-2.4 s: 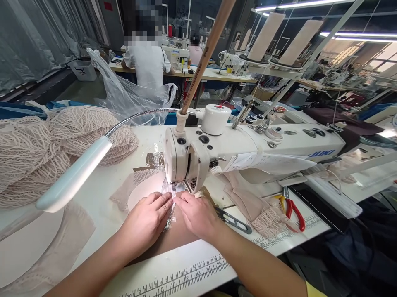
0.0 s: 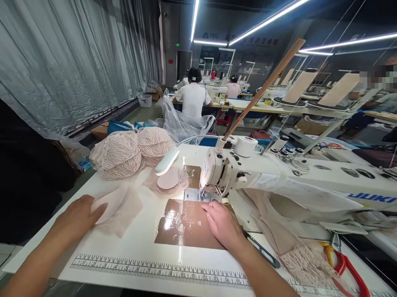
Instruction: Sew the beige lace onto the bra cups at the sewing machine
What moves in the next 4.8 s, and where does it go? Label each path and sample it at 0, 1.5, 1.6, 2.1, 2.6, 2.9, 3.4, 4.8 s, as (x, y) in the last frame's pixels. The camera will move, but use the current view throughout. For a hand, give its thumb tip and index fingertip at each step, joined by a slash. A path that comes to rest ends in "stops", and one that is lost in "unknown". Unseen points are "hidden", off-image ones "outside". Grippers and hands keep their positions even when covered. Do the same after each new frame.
bra cup with beige lace: (114, 207) (197, 233) (197, 233) (196, 228) (193, 222) (188, 217) (185, 215) (182, 209)
left hand: (110, 200)/(100, 205) (200, 217)/(204, 215) (199, 220)/(203, 214) (197, 220)/(200, 201) (195, 217)/(202, 201) (187, 208)/(200, 203) (197, 212)/(205, 209) (195, 209)/(206, 206)
right hand: (211, 212)/(201, 207) (206, 215)/(205, 218) (205, 215)/(204, 217) (205, 214)/(202, 206) (205, 215)/(204, 208) (210, 210)/(207, 211) (211, 216)/(204, 215) (210, 212)/(202, 205)

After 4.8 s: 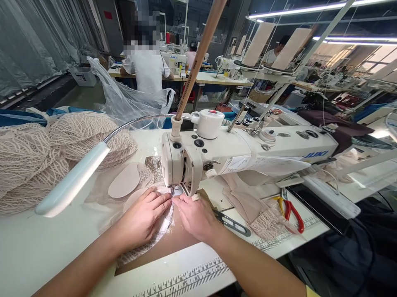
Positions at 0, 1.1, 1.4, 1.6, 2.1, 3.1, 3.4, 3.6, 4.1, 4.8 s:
bra cup with beige lace: (145, 219) (145, 209) (146, 206) (145, 204) (147, 203) (146, 198) (147, 198) stops
left hand: (163, 213)/(177, 203) (163, 206)/(173, 197) (162, 204)/(170, 194) (164, 211)/(171, 202) (160, 207)/(154, 218) (161, 216)/(173, 203) (158, 217)/(172, 211) (157, 218)/(172, 216) (160, 222)/(173, 223) (163, 212)/(174, 204)
right hand: (182, 207)/(172, 202) (181, 205)/(173, 202) (182, 207)/(172, 203) (184, 207)/(173, 202) (184, 206)/(174, 203) (183, 207)/(172, 200) (183, 217)/(170, 215) (180, 221)/(172, 223) (183, 221)/(173, 223) (181, 224)/(181, 226)

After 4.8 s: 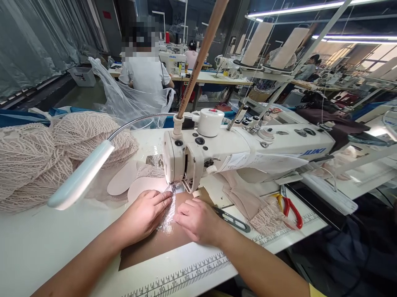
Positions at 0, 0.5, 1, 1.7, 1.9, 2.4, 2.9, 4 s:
bra cup with beige lace: (149, 192) (149, 189) (147, 185) (144, 182) (142, 181) (157, 215) (157, 214) (147, 202)
left hand: (165, 209)/(175, 201) (165, 206)/(175, 198) (165, 204)/(176, 199) (162, 198)/(171, 191) (162, 200)/(167, 191) (170, 214)/(172, 206) (170, 211)/(176, 200) (165, 208)/(175, 202)
right hand: (182, 221)/(182, 223) (185, 214)/(181, 216) (186, 205)/(177, 202) (185, 204)/(174, 197) (184, 202)/(174, 197) (184, 206)/(175, 203) (186, 208)/(177, 206) (188, 216)/(177, 212)

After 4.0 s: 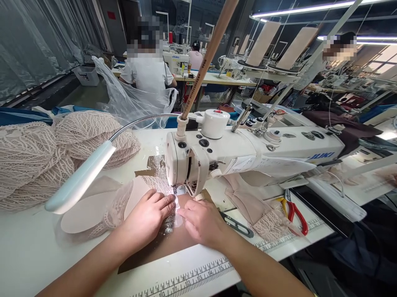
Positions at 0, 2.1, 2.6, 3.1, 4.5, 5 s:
bra cup with beige lace: (148, 204) (139, 273) (144, 257) (138, 276) (151, 284) (163, 278)
black thread snips: (237, 226) (237, 226) (237, 226) (235, 227) (180, 213) (180, 218)
left hand: (166, 210)/(177, 204) (155, 295)/outside (150, 225)/(154, 200) (150, 227)/(146, 227) (168, 236)/(170, 243) (148, 229)/(153, 223)

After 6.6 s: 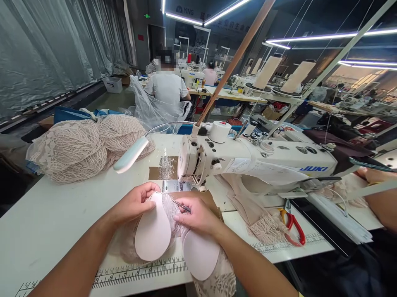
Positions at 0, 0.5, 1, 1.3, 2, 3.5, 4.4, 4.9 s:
bra cup with beige lace: (153, 231) (154, 243) (158, 242) (159, 241) (162, 243) (154, 236) (157, 240) (160, 243)
left hand: (157, 205)/(158, 197) (179, 218)/(176, 211) (176, 211)/(174, 219) (175, 211)/(170, 219) (178, 216)/(167, 223) (173, 208)/(170, 215) (177, 212)/(158, 216) (173, 214)/(170, 215)
right hand: (176, 216)/(178, 215) (176, 216)/(175, 215) (184, 206)/(176, 202) (179, 214)/(174, 209) (172, 216)/(171, 201) (180, 208)/(176, 203) (177, 211)/(175, 210) (175, 212)/(175, 210)

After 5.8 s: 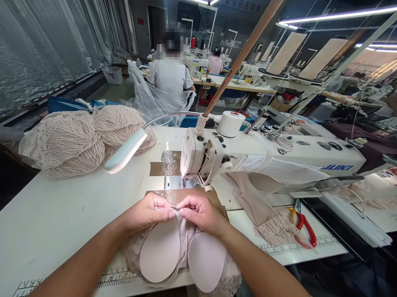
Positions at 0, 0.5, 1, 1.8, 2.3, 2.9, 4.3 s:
black thread snips: (182, 210) (184, 205) (182, 204) (181, 208) (181, 208) (184, 206) (189, 201)
left hand: (177, 214)/(168, 221) (170, 206)/(167, 207) (178, 210)/(169, 219) (180, 214)/(160, 216) (182, 216)/(160, 216) (176, 212)/(170, 218) (180, 210)/(178, 212)

